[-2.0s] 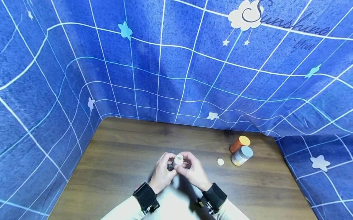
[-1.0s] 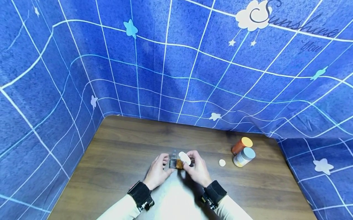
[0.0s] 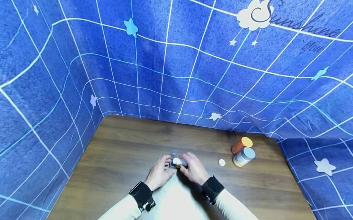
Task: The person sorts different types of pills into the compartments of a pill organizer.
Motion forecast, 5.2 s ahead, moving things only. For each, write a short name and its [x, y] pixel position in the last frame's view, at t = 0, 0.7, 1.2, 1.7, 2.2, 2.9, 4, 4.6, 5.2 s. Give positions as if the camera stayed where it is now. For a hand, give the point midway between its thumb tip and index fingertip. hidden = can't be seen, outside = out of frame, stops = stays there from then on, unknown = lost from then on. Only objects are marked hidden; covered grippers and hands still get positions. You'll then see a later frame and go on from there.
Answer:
small white pill bottle: [179, 162] [175, 160] [175, 159] [177, 159] [179, 154] [175, 154] [172, 156] [172, 156] [175, 157]
small white bottle cap: [222, 163] [222, 163] [222, 163] [222, 163] [222, 163] [222, 163] [221, 162] [221, 162] [203, 150]
left hand: [174, 164] [174, 164] [173, 163] [173, 163] [175, 159] [177, 157] [175, 157] [175, 157] [178, 158]
right hand: [182, 162] [177, 159] [176, 159] [180, 159] [183, 155] [179, 157] [220, 157] [222, 161] [203, 150]

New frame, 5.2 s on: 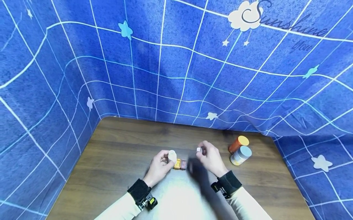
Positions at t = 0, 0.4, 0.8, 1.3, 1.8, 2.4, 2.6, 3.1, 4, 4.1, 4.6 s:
small white pill bottle: [172, 157] [172, 158] [172, 159] [172, 162] [174, 164] [173, 163] [174, 160] [174, 158] [195, 150] [204, 148] [224, 153]
small white bottle cap: [199, 150] [182, 152] [176, 155] [175, 159] [178, 161] [178, 160] [178, 157] [176, 154] [196, 147] [206, 146] [226, 150]
left hand: [175, 158] [175, 159] [176, 160] [177, 161] [180, 164] [179, 163] [178, 161] [178, 158] [176, 160] stops
right hand: [200, 150] [184, 150] [177, 155] [177, 158] [179, 161] [178, 159] [177, 156] [178, 153] [198, 148] [206, 146] [226, 150]

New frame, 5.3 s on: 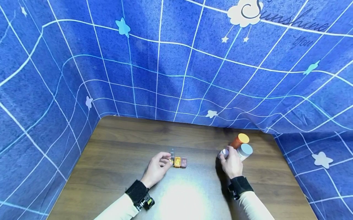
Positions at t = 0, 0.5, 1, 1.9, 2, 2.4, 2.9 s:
right hand: [225, 151] [214, 146] [179, 152] [175, 156] [175, 156] [174, 161] [173, 162]

